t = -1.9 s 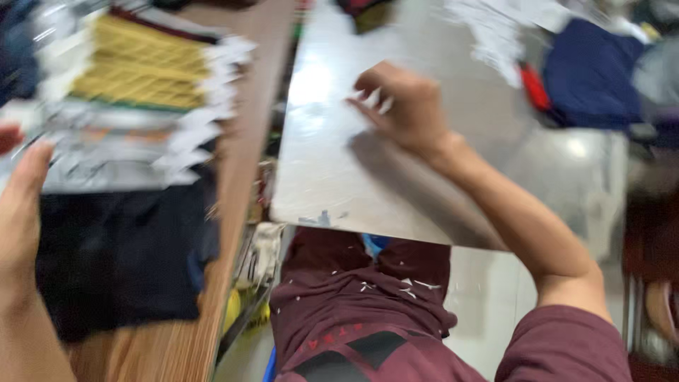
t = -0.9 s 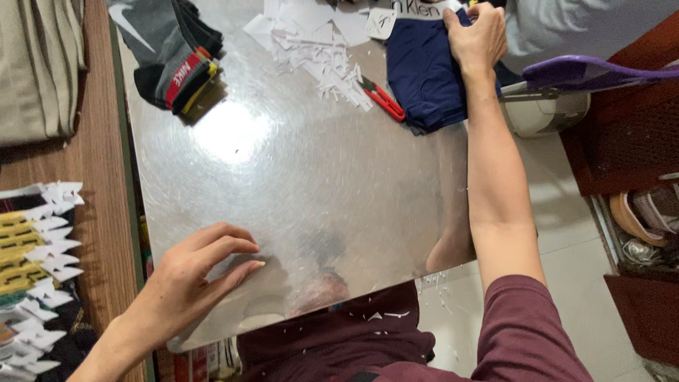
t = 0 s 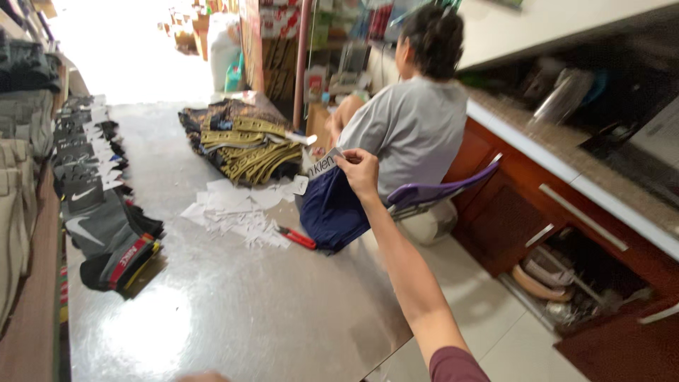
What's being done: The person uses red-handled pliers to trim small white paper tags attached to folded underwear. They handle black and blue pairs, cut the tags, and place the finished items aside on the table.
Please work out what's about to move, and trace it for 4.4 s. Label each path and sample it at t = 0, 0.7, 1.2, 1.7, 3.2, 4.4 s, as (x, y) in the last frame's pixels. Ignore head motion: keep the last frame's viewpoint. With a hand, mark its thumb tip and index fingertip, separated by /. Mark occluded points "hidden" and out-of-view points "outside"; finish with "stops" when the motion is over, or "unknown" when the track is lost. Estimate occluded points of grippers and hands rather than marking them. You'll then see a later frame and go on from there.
navy boxer briefs with white waistband: (332, 204) (362, 229) (319, 331) (319, 342) (217, 368) (205, 346)
left hand: outside/(235, 375) (322, 363)/(290, 300) (272, 333)/(272, 319) (274, 362)/(269, 350) (169, 327)/(159, 312) (216, 315)/(198, 277)
right hand: (332, 149)/(338, 148) (357, 171)/(355, 160) (321, 285)/(319, 269) (328, 302)/(318, 291) (247, 288)/(251, 277) (228, 205)/(233, 193)

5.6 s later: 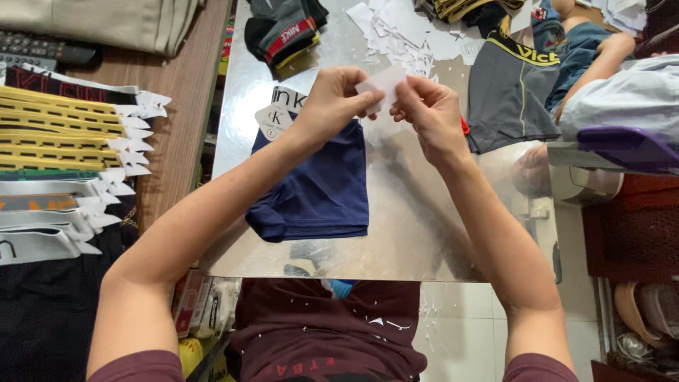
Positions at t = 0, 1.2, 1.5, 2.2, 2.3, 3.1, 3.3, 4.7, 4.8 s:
small white paper piece: (385, 85) (374, 103) (372, 105) (372, 109) (375, 113) (380, 116) (374, 118) (368, 114) (367, 116)
left hand: (379, 93)/(377, 96) (365, 110)/(366, 97) (364, 109)/(365, 95) (363, 106)/(362, 102) (365, 107)/(364, 104) (365, 111)/(366, 109) (369, 115)/(369, 113) (353, 122)/(358, 123) (354, 124)/(357, 125)
right hand: (403, 86)/(394, 90) (384, 114)/(384, 98) (383, 113)/(382, 100) (382, 111)/(383, 107) (385, 112)/(385, 109) (383, 117)/(382, 105) (379, 120)/(377, 115) (378, 140)/(376, 130) (375, 145)/(376, 134)

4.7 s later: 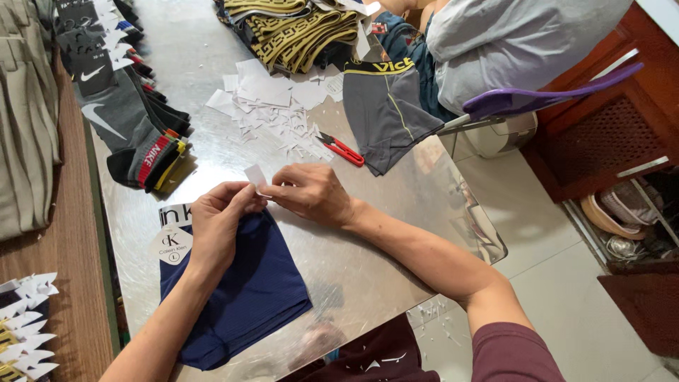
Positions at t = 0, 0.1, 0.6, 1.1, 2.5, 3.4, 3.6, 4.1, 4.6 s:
red-handled thread snips: (342, 150) (342, 150) (342, 150) (332, 140) (278, 186) (276, 187) (275, 187) (283, 183) (279, 176)
small white paper piece: (256, 177) (257, 178) (256, 173) (250, 168) (242, 182) (237, 184) (237, 184) (245, 175) (238, 171)
left hand: (249, 188)/(255, 186) (250, 190)/(256, 188) (249, 179)/(249, 173) (240, 170)/(246, 163) (226, 175)/(230, 175) (215, 177)/(221, 174) (215, 178)/(220, 175) (224, 181)/(231, 177) (238, 183)/(242, 180)
right hand: (275, 197)/(264, 191) (276, 201)/(269, 193) (377, 347)/(371, 315) (322, 159)/(327, 140) (252, 199)/(257, 201) (250, 200)/(258, 204) (251, 201)/(257, 205) (257, 195)/(257, 196) (264, 182)/(258, 186)

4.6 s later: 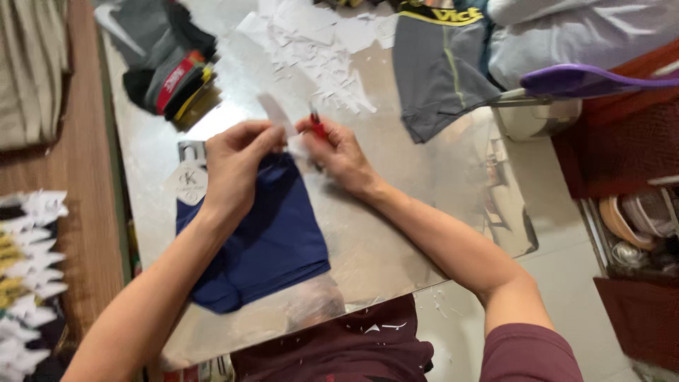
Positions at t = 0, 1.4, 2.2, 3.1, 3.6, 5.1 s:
red-handled thread snips: (317, 128) (299, 127) (299, 123) (298, 124) (300, 123) (353, 87)
small white paper piece: (277, 116) (269, 94) (278, 99) (279, 109) (283, 113) (282, 117)
left hand: (276, 129)/(280, 127) (271, 112)/(276, 112) (280, 120)/(282, 118) (273, 116)/(281, 113) (281, 120)/(285, 118) (281, 121)/(284, 120)
right hand: (304, 133)/(295, 136) (304, 127)/(285, 129) (304, 125)/(287, 131) (303, 127)/(286, 133) (305, 126)/(287, 125) (349, 82)/(368, 50)

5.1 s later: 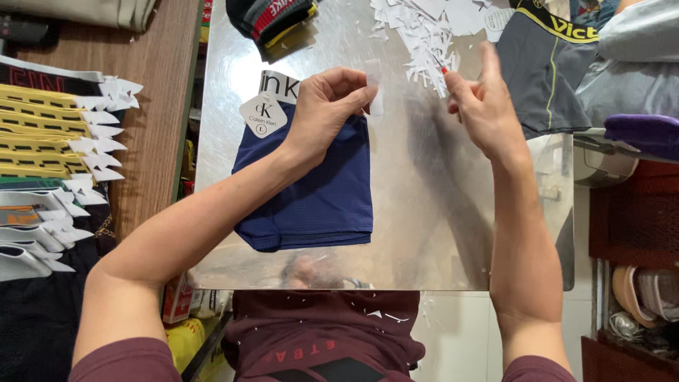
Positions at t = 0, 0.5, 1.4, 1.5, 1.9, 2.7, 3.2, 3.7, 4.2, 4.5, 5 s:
red-handled thread snips: (447, 79) (444, 81) (387, 112) (387, 112) (388, 109) (391, 106) (394, 108) (413, 98) (429, 92) (436, 93) (391, 116)
small white paper piece: (373, 87) (374, 88) (377, 101) (377, 101) (379, 100) (375, 100) (371, 110) (367, 98) (383, 116) (379, 95) (365, 74)
left hand: (371, 90)/(374, 90) (371, 87)/(374, 86) (372, 87)/(378, 85) (372, 87)/(379, 85) (374, 88)/(381, 87) (374, 89)/(381, 89) (374, 96)/(379, 96) (368, 87)/(372, 84) (381, 116)/(386, 113) (373, 99)/(371, 92) (359, 75)/(359, 82)
right hand: (448, 71)/(475, 45) (448, 68)/(426, 70) (392, 105)/(371, 101) (391, 105)/(370, 101) (392, 105)/(371, 102) (399, 102)/(377, 106) (401, 101)/(383, 116) (423, 82)/(400, 95) (400, 102)/(414, 100) (397, 103)/(421, 104) (405, 100)/(379, 112)

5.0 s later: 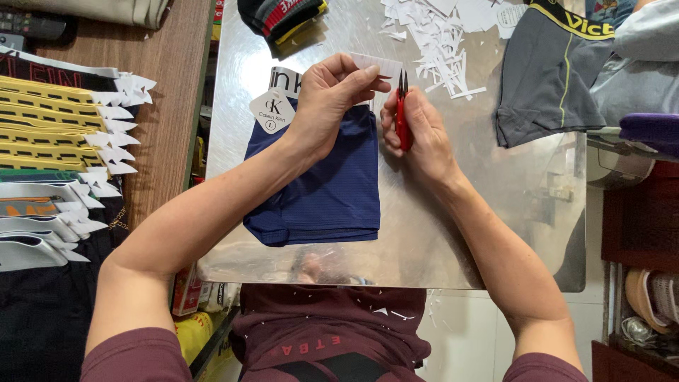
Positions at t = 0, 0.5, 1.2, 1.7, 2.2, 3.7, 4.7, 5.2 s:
red-handled thread snips: (402, 110) (401, 114) (398, 114) (400, 112) (399, 110) (406, 105) (431, 83) (440, 88)
small white paper piece: (377, 68) (382, 78) (376, 76) (378, 73) (377, 74) (380, 83) (392, 100) (389, 104)
left hand: (371, 69)/(371, 76) (375, 79)/(369, 87) (369, 80)/(370, 86) (372, 75)/(370, 83) (373, 75)/(371, 85) (379, 87)/(373, 94) (380, 107)/(388, 96) (383, 108)/(390, 95)
right hand: (417, 94)/(390, 107) (412, 99)/(388, 109) (407, 100)/(382, 112) (413, 95)/(385, 109) (412, 95)/(386, 109) (413, 97)/(399, 118) (418, 89)/(420, 97) (405, 95)/(425, 97)

